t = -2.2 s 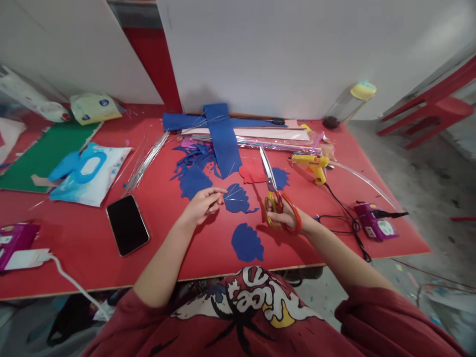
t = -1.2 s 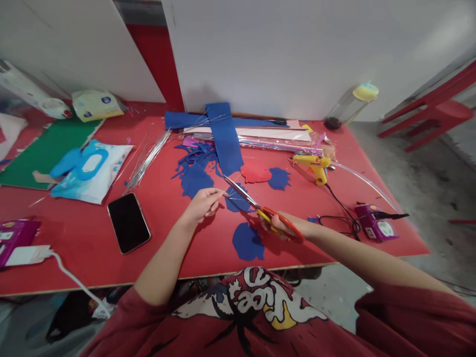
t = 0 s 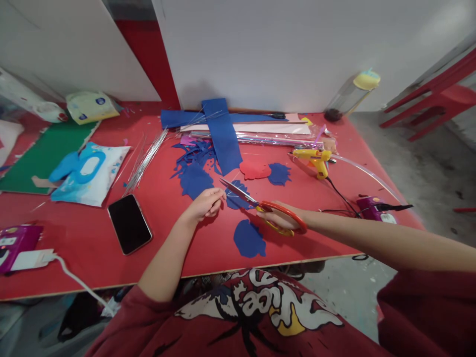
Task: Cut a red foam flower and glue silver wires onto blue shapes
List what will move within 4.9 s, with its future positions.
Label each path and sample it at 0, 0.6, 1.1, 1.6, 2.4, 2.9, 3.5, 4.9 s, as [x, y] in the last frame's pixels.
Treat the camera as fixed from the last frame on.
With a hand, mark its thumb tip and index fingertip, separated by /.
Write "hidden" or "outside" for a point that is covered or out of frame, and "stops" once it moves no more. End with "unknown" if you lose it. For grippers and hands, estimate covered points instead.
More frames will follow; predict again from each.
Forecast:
scissors with red and yellow handles: [260, 206] [252, 202] [255, 195] [268, 176] stops
thin silver wire: [227, 186] [225, 188] [228, 187] [221, 185] [217, 181] [218, 182] [215, 181] [226, 196]
left hand: [227, 191]/[225, 200] [225, 186]/[222, 193] [226, 188]/[223, 195] [222, 186]/[221, 193] [218, 183]/[218, 190] [218, 184]/[219, 191] [217, 180]/[217, 190] [218, 187]/[221, 195]
right hand: [253, 211]/[270, 222] [246, 207]/[257, 215] [250, 200]/[258, 210] [265, 182]/[276, 182] [234, 173]/[232, 174] [232, 171]/[229, 175] [245, 186]/[242, 187] [236, 200]/[238, 202]

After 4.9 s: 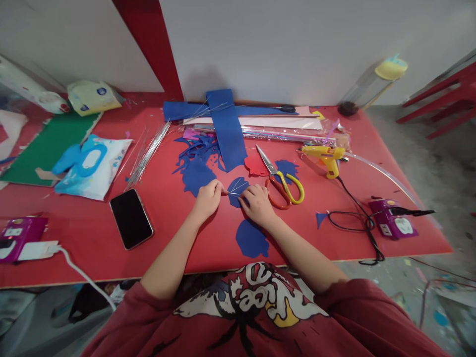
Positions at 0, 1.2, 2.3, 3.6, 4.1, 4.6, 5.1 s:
scissors with red and yellow handles: [277, 177] [277, 177] [277, 177] [275, 173] [275, 174] [267, 179] [256, 186]
thin silver wire: [229, 193] [228, 193] [236, 194] [217, 179] [216, 168] [215, 171] [211, 173]
left hand: [221, 184]/[224, 192] [221, 184]/[223, 192] [228, 196]/[230, 197] [215, 179]/[220, 178] [214, 176]/[218, 177] [212, 174]/[216, 177] [209, 173]/[213, 176]
right hand: [240, 197]/[241, 200] [240, 197]/[242, 199] [246, 193]/[241, 193] [281, 186]/[279, 175] [280, 189]/[281, 177] [273, 176]/[260, 192] [265, 194]/[245, 198]

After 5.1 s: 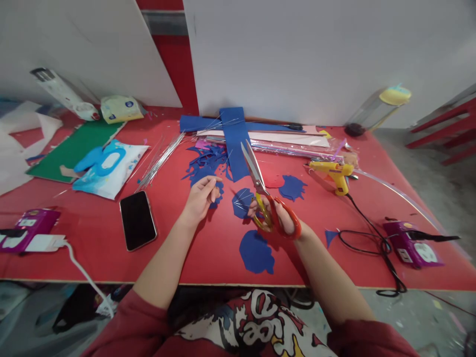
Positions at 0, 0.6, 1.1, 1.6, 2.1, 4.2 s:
scissors with red and yellow handles: [264, 193] [254, 211] [255, 209] [256, 208] [254, 210] [261, 217]
thin silver wire: [220, 178] [224, 180] [224, 186] [224, 187] [223, 189] [227, 192]
left hand: [219, 178]/[221, 182] [220, 181]/[223, 187] [221, 184]/[224, 190] [222, 185]/[224, 191] [222, 186]/[223, 192] [229, 192]/[225, 187]
right hand: [273, 203]/[251, 207] [268, 226]/[253, 230] [267, 220]/[256, 225] [266, 218]/[257, 226] [263, 219]/[256, 226] [260, 222]/[267, 234]

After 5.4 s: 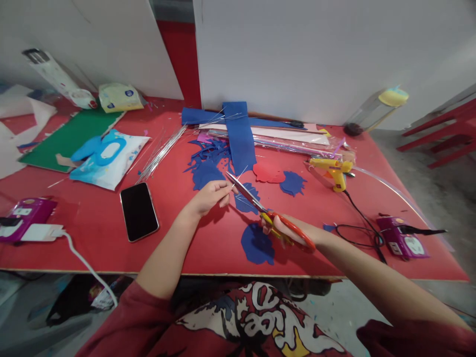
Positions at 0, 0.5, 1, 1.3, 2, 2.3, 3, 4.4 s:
scissors with red and yellow handles: [265, 212] [266, 211] [265, 211] [264, 211] [259, 195] [262, 181] [280, 176] [284, 177]
thin silver wire: [234, 184] [235, 184] [236, 185] [237, 184] [230, 181] [228, 181] [234, 192] [240, 198]
left hand: [235, 188]/[236, 195] [235, 189]/[236, 197] [237, 190]/[236, 198] [237, 190]/[236, 197] [232, 185]/[226, 193] [229, 186]/[227, 193] [232, 188]/[233, 194] [239, 199]/[236, 194]
right hand: [269, 217]/[263, 229] [272, 217]/[263, 229] [269, 214]/[266, 231] [256, 218]/[271, 231] [249, 198]/[268, 210] [252, 182]/[269, 195] [283, 182]/[294, 183] [247, 198]/[241, 201]

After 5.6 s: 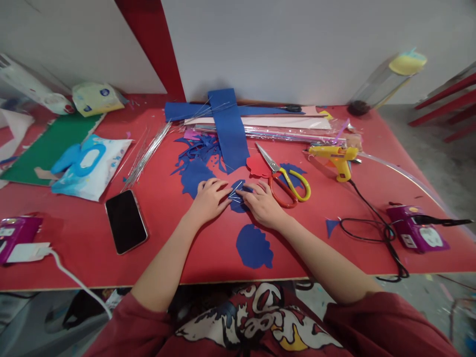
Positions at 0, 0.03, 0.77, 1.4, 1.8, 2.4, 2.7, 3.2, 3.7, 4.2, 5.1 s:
right hand: [245, 201]/[235, 195] [245, 200]/[236, 194] [248, 202]/[239, 202] [247, 202]/[240, 201] [248, 202]/[240, 200] [246, 207]/[239, 207] [246, 205]/[239, 203] [257, 195]/[254, 197] [243, 204]/[244, 208] [241, 204]/[243, 209] [242, 207]/[243, 206]

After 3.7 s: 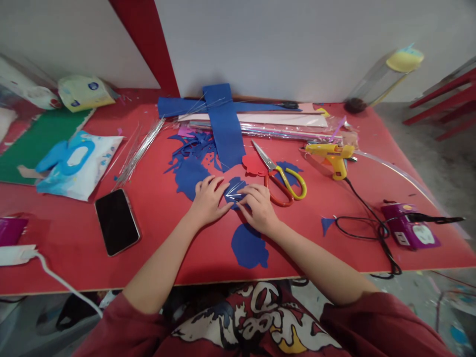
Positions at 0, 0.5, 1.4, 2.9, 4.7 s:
yellow hot glue gun: [335, 155] [335, 155] [335, 155] [335, 155] [263, 182]
thin silver wire: [232, 197] [231, 197] [232, 201] [233, 200] [222, 187]
left hand: [232, 203]/[229, 185] [227, 200]/[228, 186] [225, 197]/[228, 185] [226, 196]/[228, 185] [222, 186]/[223, 185]
right hand: [239, 203]/[239, 207] [236, 204]/[238, 208] [237, 207]/[239, 206] [316, 171]/[324, 167] [257, 194]/[261, 194]

